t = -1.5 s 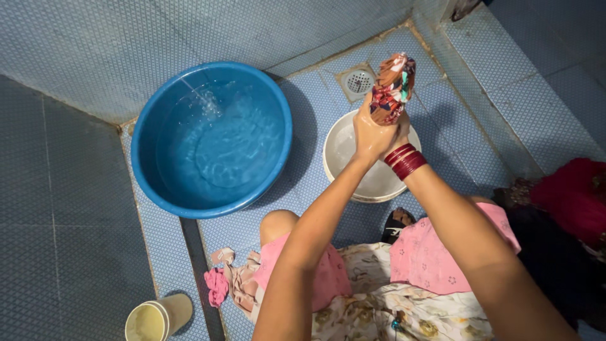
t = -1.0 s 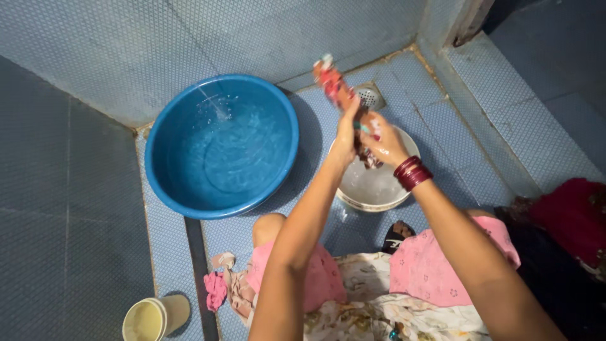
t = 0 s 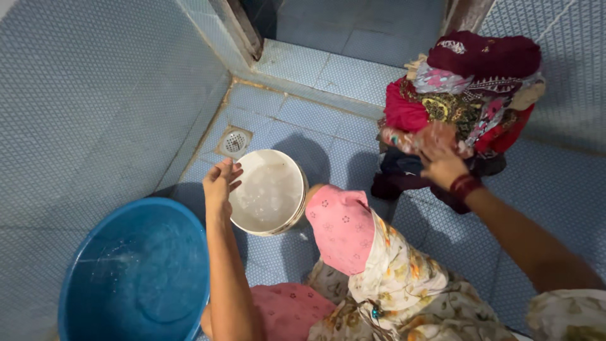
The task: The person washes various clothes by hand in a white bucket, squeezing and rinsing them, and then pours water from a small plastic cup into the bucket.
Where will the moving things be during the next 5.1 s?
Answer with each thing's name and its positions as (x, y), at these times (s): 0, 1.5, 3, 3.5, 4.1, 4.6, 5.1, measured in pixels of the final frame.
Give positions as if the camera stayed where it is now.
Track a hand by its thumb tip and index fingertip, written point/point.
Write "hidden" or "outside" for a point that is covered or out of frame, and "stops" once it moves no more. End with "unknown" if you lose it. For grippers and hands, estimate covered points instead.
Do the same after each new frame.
white bucket with green label: (268, 192) (273, 201) (278, 214) (273, 209) (268, 207) stops
left hand: (228, 161)/(233, 163) (174, 247)/(158, 247) (275, 236)/(270, 235) (261, 230)/(237, 205) (233, 235)/(210, 228) (243, 237)/(219, 229) (253, 242)/(230, 228)
right hand: (422, 175)/(419, 153) (290, 232)/(284, 232) (293, 227)/(287, 226) (275, 195)/(266, 195) (264, 193)/(256, 194) (262, 186)/(255, 180) (251, 198)/(251, 185)

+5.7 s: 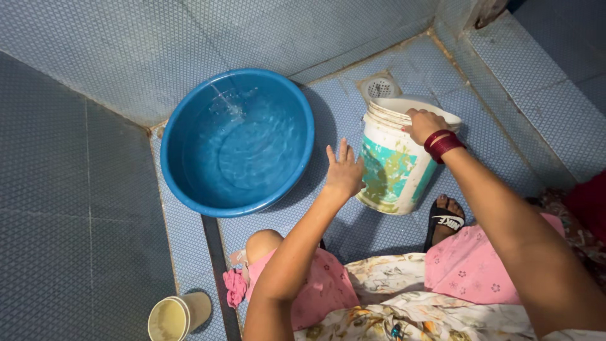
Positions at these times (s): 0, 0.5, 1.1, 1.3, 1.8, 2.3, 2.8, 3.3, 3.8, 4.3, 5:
left hand: (364, 187)/(359, 158) (368, 190)/(365, 163) (367, 192)/(364, 163) (368, 192)/(364, 164) (368, 194)/(367, 172) (370, 196)/(369, 172) (369, 197)/(370, 175) (372, 196)/(371, 176) (371, 201)/(369, 181) (379, 173)/(378, 180) (377, 171)/(381, 178)
right hand: (404, 128)/(412, 117) (405, 126)/(412, 116) (405, 121)/(412, 112) (409, 119)/(415, 111) (423, 115)/(431, 107) (430, 115)/(437, 107) (432, 115)/(440, 106) (432, 117)/(439, 108) (425, 114)/(430, 102) (416, 111)/(423, 97) (411, 126)/(425, 107)

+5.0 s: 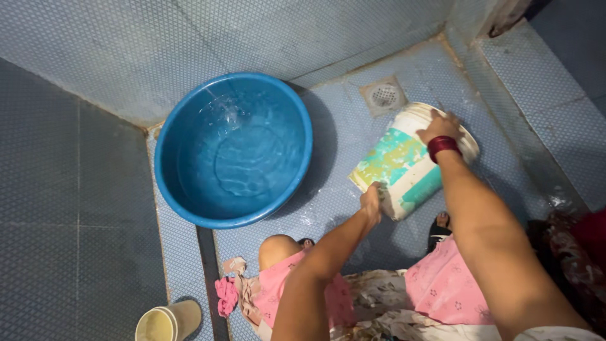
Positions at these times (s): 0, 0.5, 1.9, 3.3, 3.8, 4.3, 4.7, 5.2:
white bucket with green label: (412, 162) (401, 168) (386, 167) (366, 129) (355, 131) (353, 136) (353, 136) (349, 135)
small cream plastic cup: (167, 323) (167, 323) (167, 323) (167, 323) (167, 323) (167, 323) (167, 323) (165, 309)
left hand: (379, 179)/(384, 186) (375, 183)/(376, 190) (368, 162)/(362, 166) (344, 152)/(332, 151) (330, 111)/(308, 103) (247, 108)/(229, 104) (172, 240)/(162, 247) (183, 270)/(186, 268)
right hand: (417, 132)/(434, 111) (419, 133)/(428, 114) (418, 134)/(436, 122) (355, 162)/(350, 153) (357, 164)/(354, 147) (362, 173)/(351, 141) (358, 179)/(345, 146) (356, 176)/(343, 142)

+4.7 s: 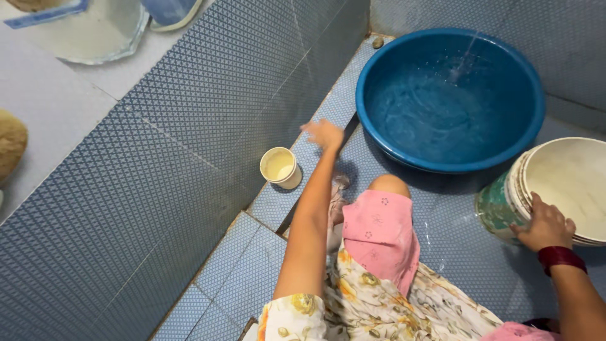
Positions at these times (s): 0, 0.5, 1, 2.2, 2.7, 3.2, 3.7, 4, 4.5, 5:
white bucket with green label: (554, 192) (550, 188) (583, 195) (575, 197) (568, 199) (550, 209) (515, 256) (505, 257) (540, 265) outside
small cream plastic cup: (280, 168) (291, 157) (376, 104) (511, 140) (497, 128) (492, 135) (470, 136) (465, 139) (463, 139) (471, 133)
left hand: (332, 124)/(320, 123) (312, 149)/(312, 150) (394, 100)/(396, 91) (511, 174)/(506, 171) (521, 162)/(522, 149) (483, 127)/(488, 115) (468, 130)/(475, 116) (463, 131)/(469, 121) (463, 136)/(473, 125) (472, 132)/(486, 125)
right hand: (510, 226)/(533, 193) (510, 222)/(536, 188) (512, 230)/(536, 195) (515, 197)/(536, 189) (515, 188)/(516, 191) (498, 214)/(503, 215) (548, 214)/(545, 218) (557, 212)/(554, 223) (510, 198)/(527, 209) (548, 231)/(575, 234)

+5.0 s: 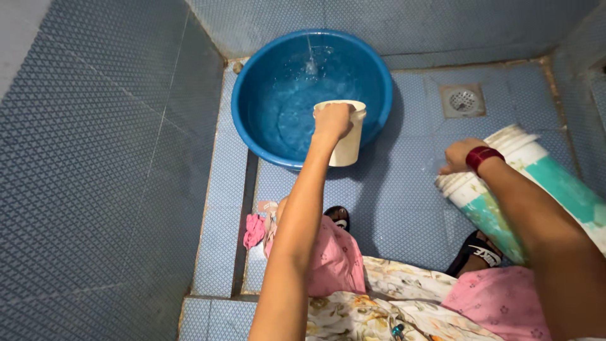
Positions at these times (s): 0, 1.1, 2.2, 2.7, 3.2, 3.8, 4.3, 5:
white bucket with green label: (526, 197) (449, 147) (431, 145) (432, 148) (437, 149) (442, 146) (432, 147) (432, 145)
small cream plastic cup: (342, 133) (340, 130) (320, 139) (363, 121) (366, 124) (380, 118) (358, 104) (338, 115)
left hand: (346, 123)/(354, 112) (345, 119)/(352, 111) (345, 146)/(343, 144) (361, 139)/(358, 134) (381, 142)/(381, 140) (386, 141)/(396, 134) (378, 124)/(377, 120) (349, 131)/(348, 110)
right hand: (441, 174)/(459, 166) (415, 172)/(429, 162) (407, 192)/(416, 184) (408, 192)/(417, 187) (408, 192)/(413, 184) (410, 191)/(418, 185) (406, 190)/(415, 183) (406, 188)/(414, 184)

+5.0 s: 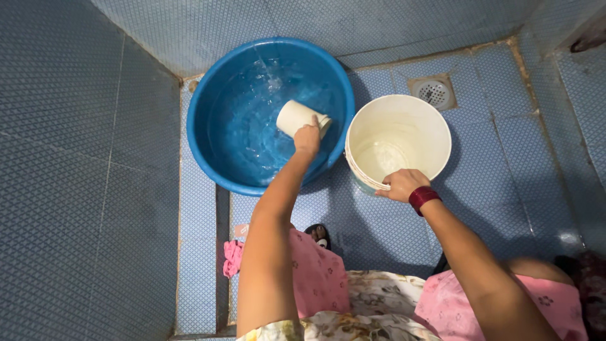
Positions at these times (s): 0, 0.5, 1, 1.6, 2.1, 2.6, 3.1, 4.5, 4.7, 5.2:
small cream plastic cup: (302, 120) (290, 135) (289, 155) (318, 121) (332, 111) (365, 106) (266, 125) (344, 109) (340, 105) (365, 101)
left hand: (317, 135)/(311, 114) (297, 131)/(299, 119) (299, 135)/(299, 137) (302, 123)/(303, 114) (334, 113)/(328, 92) (376, 136)/(389, 117) (288, 120)/(280, 109) (328, 104)/(324, 91) (351, 116)/(351, 92) (381, 126)/(390, 105)

